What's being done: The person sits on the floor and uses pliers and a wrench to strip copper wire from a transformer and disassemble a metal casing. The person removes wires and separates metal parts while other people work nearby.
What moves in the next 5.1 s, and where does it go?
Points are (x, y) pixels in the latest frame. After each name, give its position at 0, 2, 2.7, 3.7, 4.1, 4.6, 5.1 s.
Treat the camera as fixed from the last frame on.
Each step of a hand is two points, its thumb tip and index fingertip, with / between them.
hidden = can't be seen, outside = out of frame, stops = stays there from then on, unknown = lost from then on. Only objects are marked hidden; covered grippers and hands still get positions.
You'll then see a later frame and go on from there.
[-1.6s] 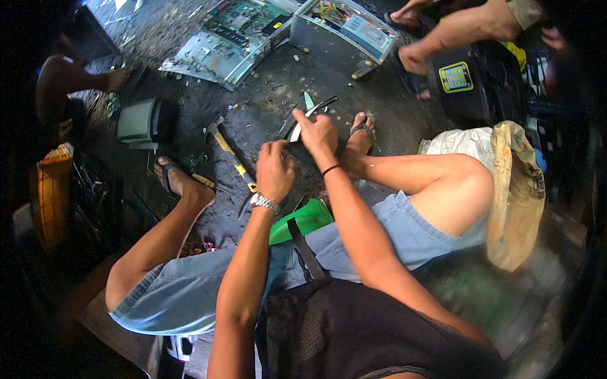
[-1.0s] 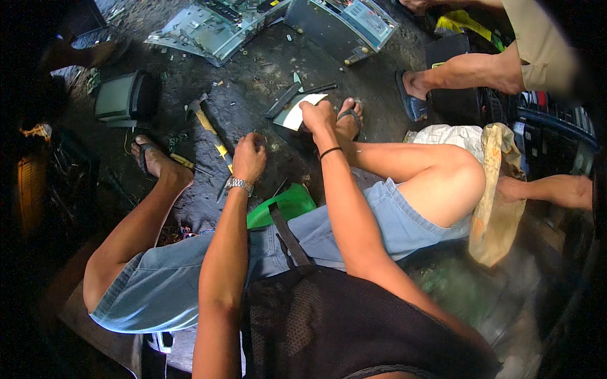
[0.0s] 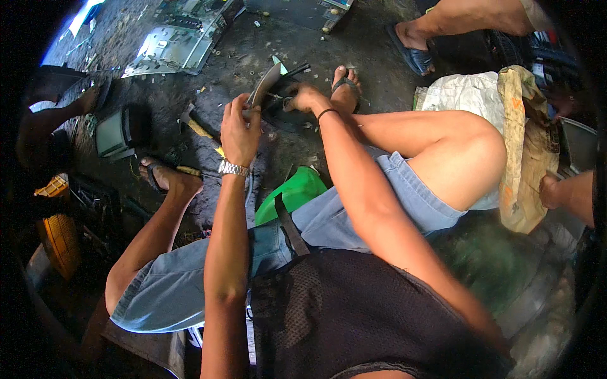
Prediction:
black metal casing with white plate: (275, 93) (263, 106) (263, 106) (256, 100) (278, 96) (274, 98) (265, 87)
silver combination wrench: hidden hidden (141, 126) (175, 120) (216, 119) (214, 123) (226, 116)
thin screwdriver: (279, 97) hidden (246, 140) hidden hidden hidden hidden
left hand: (257, 108)/(249, 97) (139, 158)/(146, 149) (155, 129)/(156, 122) (194, 121)/(197, 125) (227, 116)/(227, 115) (231, 124)/(232, 130) (222, 131)/(224, 125)
right hand: (284, 106)/(287, 92) (261, 126)/(264, 130) (255, 146)/(256, 133) (253, 87)/(266, 81) (293, 90)/(299, 90) (249, 118)/(266, 92) (274, 96)/(282, 94)

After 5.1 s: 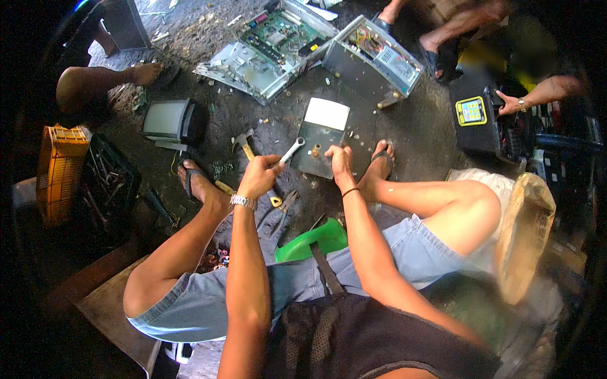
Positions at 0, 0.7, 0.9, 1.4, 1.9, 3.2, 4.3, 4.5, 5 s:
silver combination wrench: (289, 154) (299, 165) (298, 165) (301, 156) (304, 158) (286, 144) (295, 133) stops
left hand: (283, 166)/(283, 161) (292, 170)/(281, 167) (290, 169)/(275, 166) (292, 152)/(282, 141) (293, 156)/(281, 147) (289, 144)/(285, 140) (299, 137)/(296, 133) (301, 136)/(296, 132) (301, 135)/(287, 100)
right hand: (329, 150)/(333, 150) (322, 151)/(325, 145) (318, 152)/(323, 144) (312, 155)/(320, 140) (319, 152)/(325, 138) (313, 146)/(322, 139) (311, 148)/(321, 139) (311, 148)/(323, 138) (307, 157)/(319, 138)

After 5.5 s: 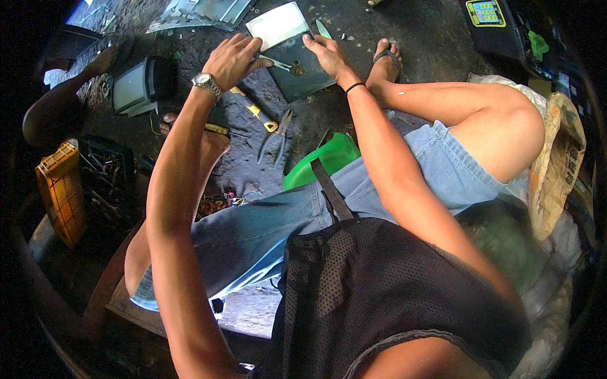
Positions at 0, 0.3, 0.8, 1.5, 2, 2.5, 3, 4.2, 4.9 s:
black metal casing with white plate: (290, 52) (319, 40) (300, 47) (295, 51) stops
silver combination wrench: (270, 60) (268, 89) (262, 68) (275, 64) stops
left hand: (269, 63)/(254, 47) (255, 90)/(251, 84) (249, 81)/(250, 79) (269, 66)/(255, 59) (271, 62)/(255, 54) (274, 64)/(255, 56) stops
right hand: (303, 36)/(312, 36) (335, 28)/(330, 33) (316, 38)/(315, 39) (309, 42)/(319, 43) (305, 44)/(315, 42) (306, 43)/(316, 42) (309, 40)/(310, 45) (307, 43)/(313, 45) (298, 51)/(303, 47)

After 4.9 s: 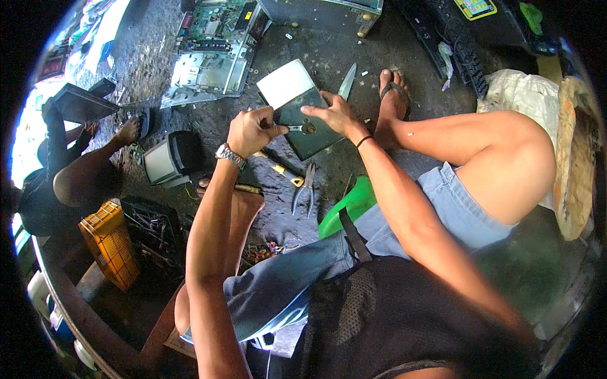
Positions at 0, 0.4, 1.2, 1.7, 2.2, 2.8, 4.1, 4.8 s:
yellow-handled claw hammer: (275, 166) (275, 166) (263, 153) (234, 165) (201, 156) (217, 165) (218, 164) (259, 184)
left hand: (285, 130)/(265, 127) (288, 126)/(268, 122) (277, 156)/(255, 155) (237, 177)/(232, 171) (215, 184)/(207, 159) (216, 187)/(215, 167) (220, 189)/(211, 161) (281, 135)/(277, 118)
right hand: (303, 109)/(308, 100) (301, 124)/(323, 88) (307, 132)/(317, 111) (303, 134)/(314, 111) (312, 129)/(329, 108) (302, 133)/(323, 126) (311, 130)/(323, 109) (313, 101)/(318, 102)

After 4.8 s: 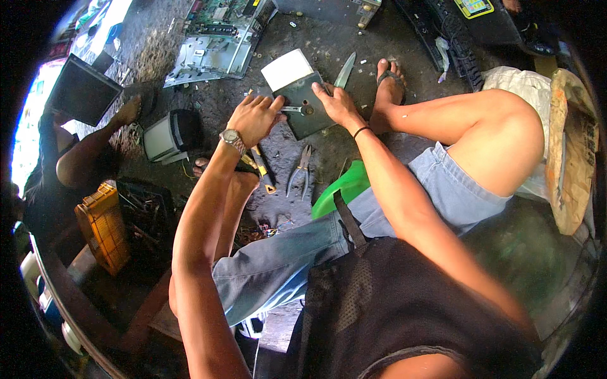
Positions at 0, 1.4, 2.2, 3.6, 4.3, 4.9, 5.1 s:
black metal casing with white plate: (299, 93) (276, 98) (286, 93) (293, 85) (299, 83) (299, 85) (312, 80)
silver combination wrench: (288, 109) (270, 117) (229, 136) hidden hidden (290, 158) (290, 158)
left hand: (280, 114)/(277, 98) (278, 132)/(255, 124) (236, 144)/(236, 153) (291, 119)/(280, 114) (296, 121)/(285, 116) (321, 136)/(315, 112) (299, 116)/(291, 120)
right hand: (313, 84)/(317, 87) (285, 88)/(288, 76) (293, 88)/(305, 78) (311, 71)/(305, 79) (309, 84)/(315, 94) (324, 69)/(322, 76) (304, 86)/(309, 86)

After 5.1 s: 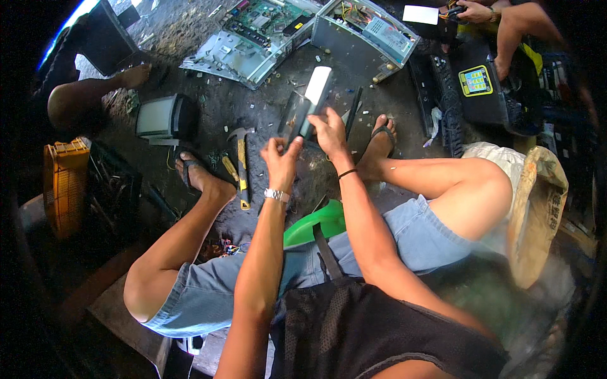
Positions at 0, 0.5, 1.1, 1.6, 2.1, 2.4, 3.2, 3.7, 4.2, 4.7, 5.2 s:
black metal casing with white plate: (318, 112) (303, 118) (304, 122) (301, 115) (289, 122) (292, 114) (301, 136) (294, 138) (298, 140) stops
left hand: (295, 140)/(285, 142) (281, 145)/(271, 138) (273, 152)/(269, 146) (292, 140)/(269, 131) (272, 140)/(257, 139) (272, 138)/(260, 132) (278, 117)/(268, 120) (283, 127)/(272, 131) (283, 128)/(274, 133) (284, 125)/(273, 128) (283, 123)/(272, 126)
right hand: (310, 115)/(313, 116) (303, 126)/(304, 119) (324, 105)/(322, 108) (309, 128)/(312, 123) (314, 108)/(306, 118) (328, 97)/(315, 117) (336, 128)/(318, 143) (333, 102)/(320, 112) (327, 78)/(324, 90) (313, 106)/(305, 111) (322, 148)/(330, 143)

